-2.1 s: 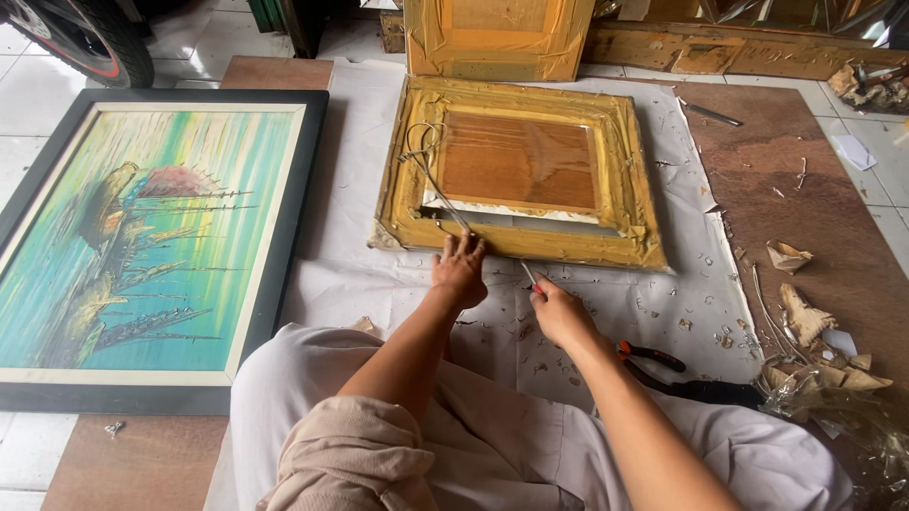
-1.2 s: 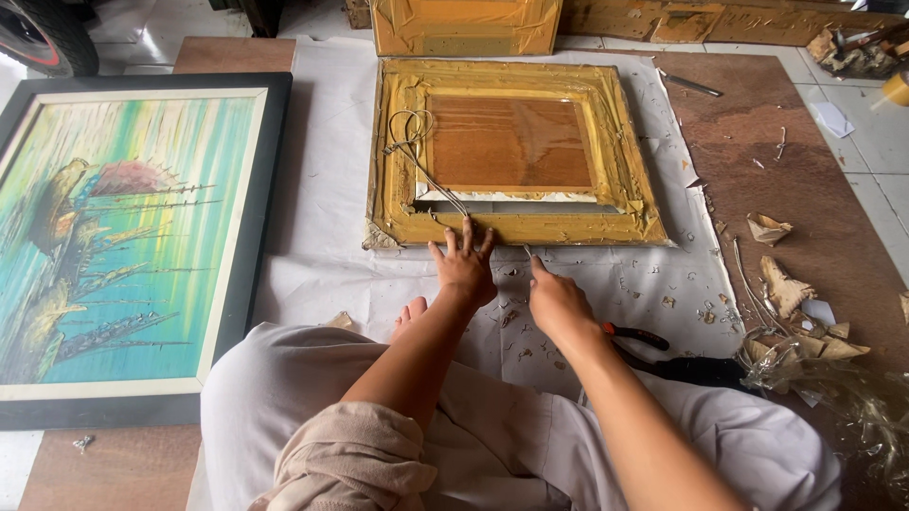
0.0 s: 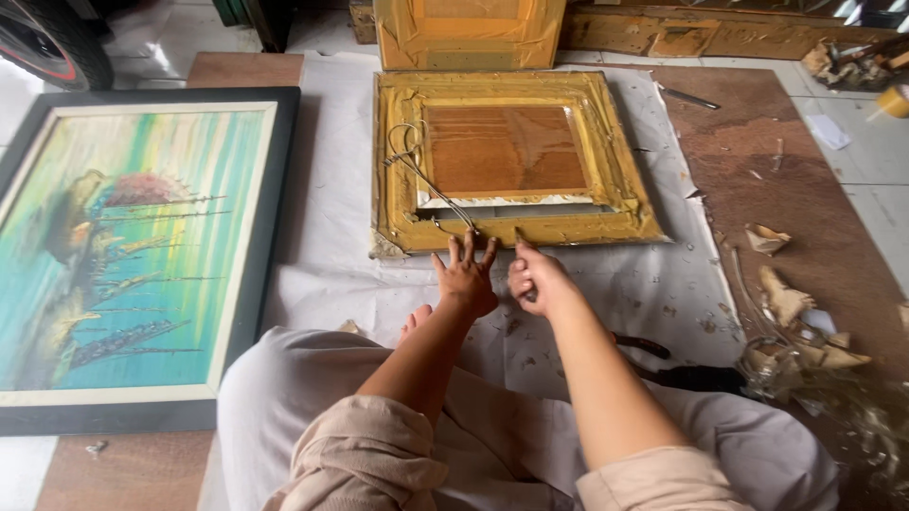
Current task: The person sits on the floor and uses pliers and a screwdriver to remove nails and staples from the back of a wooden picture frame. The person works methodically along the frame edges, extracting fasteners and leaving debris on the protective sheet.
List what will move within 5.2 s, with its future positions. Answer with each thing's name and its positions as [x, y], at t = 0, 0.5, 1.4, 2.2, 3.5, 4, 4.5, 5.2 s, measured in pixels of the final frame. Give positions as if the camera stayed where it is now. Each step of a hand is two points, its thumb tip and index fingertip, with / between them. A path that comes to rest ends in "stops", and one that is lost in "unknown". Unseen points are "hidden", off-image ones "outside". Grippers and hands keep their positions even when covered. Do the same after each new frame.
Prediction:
gold wooden picture frame: [508, 158] [508, 162] [507, 161] [523, 158] [539, 137] stops
red-handled screwdriver: [523, 258] [528, 268] [516, 261] [481, 247] [490, 254] stops
black and orange pliers: [636, 346] [636, 346] [636, 346] [636, 346] [560, 248] [574, 240] [546, 241] [602, 238]
left hand: [488, 301]/[494, 241] [489, 299]/[495, 241] [486, 300]/[492, 243] [498, 243]/[498, 259] [476, 277]/[476, 239] [474, 275]/[477, 238] [471, 280]/[476, 239] [476, 273]/[478, 239]
right hand: [519, 241]/[511, 257] [526, 285]/[525, 263] [510, 273]/[515, 261] [501, 264]/[482, 260] [560, 262]/[562, 250] [567, 226]/[561, 242] [547, 261]/[554, 251] [601, 253]/[611, 245]

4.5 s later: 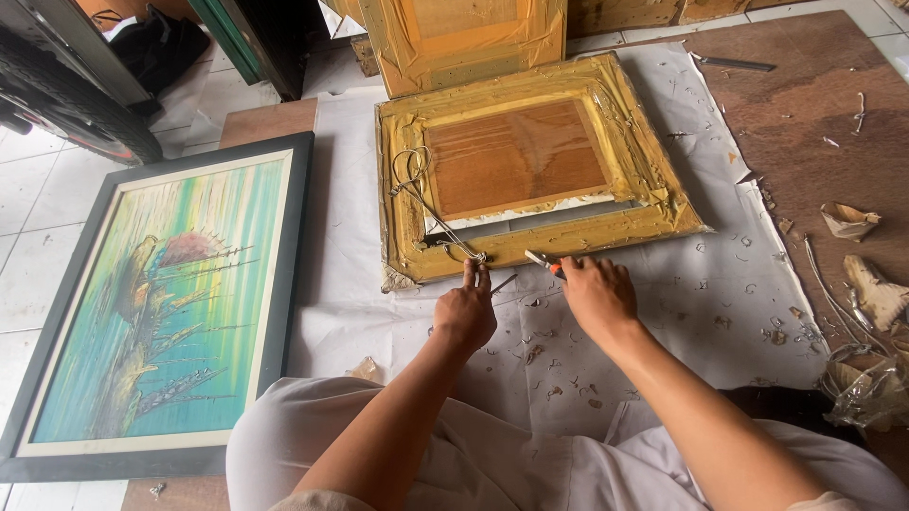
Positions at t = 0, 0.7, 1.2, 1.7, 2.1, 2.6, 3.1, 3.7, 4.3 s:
black and orange pliers: [557, 270] [622, 258] [622, 263] [612, 281] [638, 256] [622, 264] [627, 261] [626, 280] [657, 261]
right hand: [566, 287]/[572, 275] [627, 273]/[640, 262] [638, 282]/[639, 263] [612, 260]/[603, 275] [634, 270]/[647, 266] [637, 283]/[640, 266] [638, 281]/[641, 261] [623, 260]/[620, 277] [653, 276]/[667, 273]

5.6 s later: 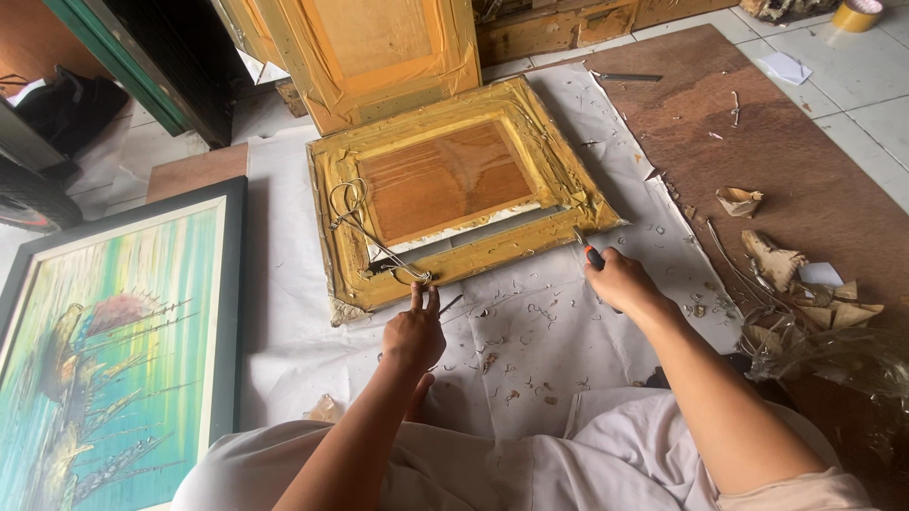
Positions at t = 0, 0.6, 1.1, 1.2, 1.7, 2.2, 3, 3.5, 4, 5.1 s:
gold wooden picture frame: [449, 190] [441, 194] [436, 195] [439, 194] [445, 192] [439, 195] [445, 190] [444, 187] [443, 189] [428, 195]
red-handled screwdriver: [446, 307] [451, 306] [448, 306] [448, 305] [450, 308] [450, 310] [437, 286] [492, 290] [474, 293] [372, 269]
black and orange pliers: [591, 254] [586, 257] [550, 287] [545, 292] [609, 248] [585, 247] [488, 321] [465, 326] [465, 326] [489, 342]
left hand: [433, 330]/[433, 291] [436, 337]/[432, 293] [434, 337]/[431, 294] [433, 337]/[432, 293] [434, 339]/[434, 295] [435, 341]/[433, 297] [436, 306]/[437, 288] [449, 332]/[443, 281] [455, 349]/[447, 283] [386, 278]/[386, 278]
right hand: [588, 267]/[598, 272] [575, 266]/[586, 253] [564, 266]/[572, 279] [570, 253]/[562, 278] [615, 261]/[627, 261] [602, 254]/[612, 265] [509, 335]/[529, 332] [506, 310]/[496, 285] [481, 328]/[479, 307] [534, 359]/[535, 340]

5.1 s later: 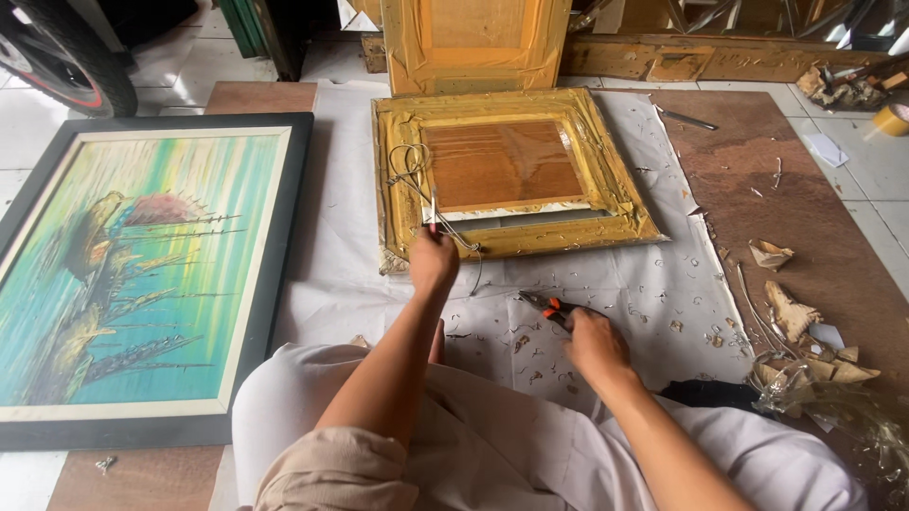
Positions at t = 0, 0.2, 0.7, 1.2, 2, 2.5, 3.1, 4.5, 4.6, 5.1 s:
gold wooden picture frame: [508, 173] [508, 173] [517, 172] [523, 173] [548, 173] [558, 171] [561, 166] [552, 174] [551, 172] [543, 173]
red-handled screwdriver: [433, 227] [370, 236] [394, 250] [406, 247] [580, 286] [581, 268] [581, 278] [455, 251] stops
black and orange pliers: [557, 311] [555, 311] [573, 267] [572, 277] [646, 329] [646, 329] [646, 329] [571, 281] [571, 279] [563, 288]
left hand: [446, 239]/[442, 240] [402, 248]/[374, 246] [413, 256]/[402, 265] [435, 265]/[413, 266] [519, 283]/[507, 258] [477, 274]/[459, 272] [479, 277]/[460, 277] [476, 277]/[459, 265] stops
right hand: [564, 347]/[567, 331] [572, 341]/[575, 329] [574, 285]/[585, 285] [585, 269]/[580, 293] [583, 305]/[577, 287] [600, 280]/[578, 268] [587, 283]/[576, 274] [569, 302]/[582, 304] [568, 305]/[583, 303] [553, 283]/[557, 313]

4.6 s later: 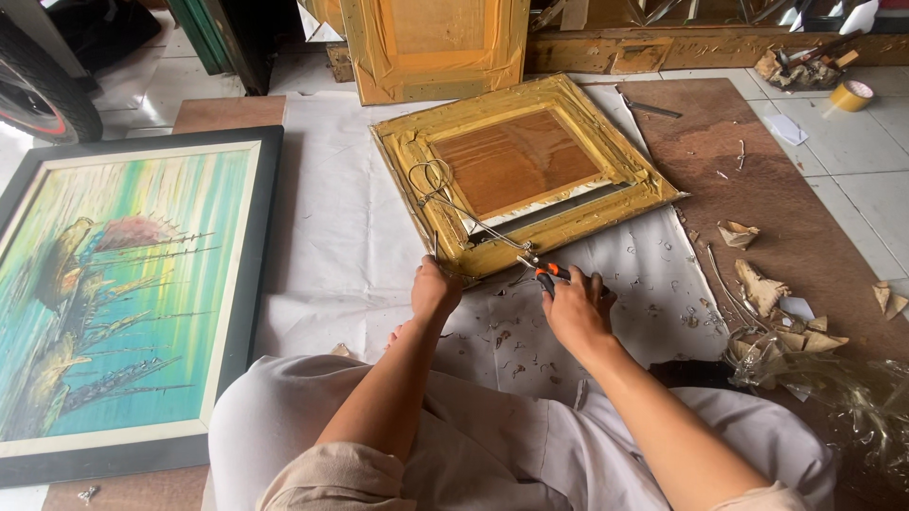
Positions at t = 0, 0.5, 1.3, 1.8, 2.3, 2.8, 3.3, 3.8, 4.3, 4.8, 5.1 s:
red-handled screwdriver: [433, 253] [433, 252] [492, 272] [507, 296] [499, 291] [494, 297] [489, 297] [501, 288] [405, 258] [422, 267] [422, 267]
black and orange pliers: [547, 273] [540, 282] [525, 296] [538, 306] [550, 315] [562, 324] [562, 324] [562, 324] [539, 314] [511, 287] [504, 290]
left hand: [454, 281]/[438, 269] [454, 277]/[434, 270] [495, 267]/[499, 273] [453, 274]/[441, 294] [455, 274]/[440, 285] [450, 275]/[443, 285] [451, 278]/[443, 287] [472, 252]/[446, 267] [431, 262]/[423, 268] [443, 292]/[436, 282] [438, 290]/[435, 283]
right hand: [547, 298]/[562, 295] [530, 278]/[537, 308] [511, 284]/[520, 277] [513, 303]/[501, 290] [508, 299]/[498, 293] [497, 309]/[491, 300] [489, 302]/[488, 300] [487, 293]/[497, 289] [531, 344]/[548, 336] [511, 312]/[524, 304] [507, 308]/[522, 308]

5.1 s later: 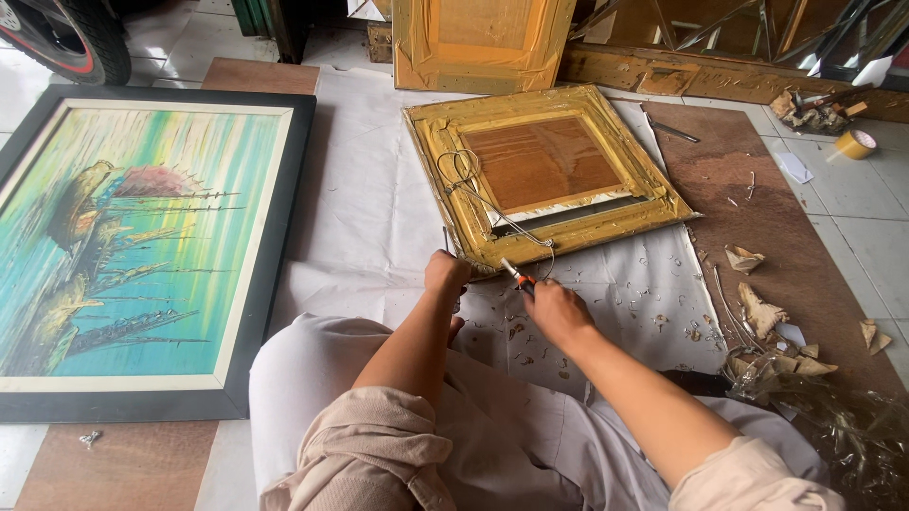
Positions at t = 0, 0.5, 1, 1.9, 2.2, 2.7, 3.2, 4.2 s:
gold wooden picture frame: [540, 172] [545, 175] [546, 184] [527, 174] [525, 167] [547, 158] [572, 166] [565, 163]
red-handled screwdriver: [447, 250] [433, 242] [428, 254] [437, 240] [433, 236] [466, 245] [510, 292] [504, 288]
black and orange pliers: [523, 282] [540, 264] [501, 257] [509, 265] [527, 269] [582, 305] stops
left hand: [461, 274]/[458, 267] [454, 246]/[450, 253] [450, 248]/[448, 258] [451, 250]/[446, 243] [451, 244]/[441, 234] [486, 252]/[462, 249] [456, 323]/[466, 268] [459, 302]/[468, 285]
right hand: [524, 299]/[538, 302] [534, 246]/[533, 259] [488, 274]/[512, 276] [521, 287]/[520, 275] [540, 295]/[542, 283] [494, 262]/[495, 270] [519, 303]/[505, 287] [513, 293]/[500, 287]

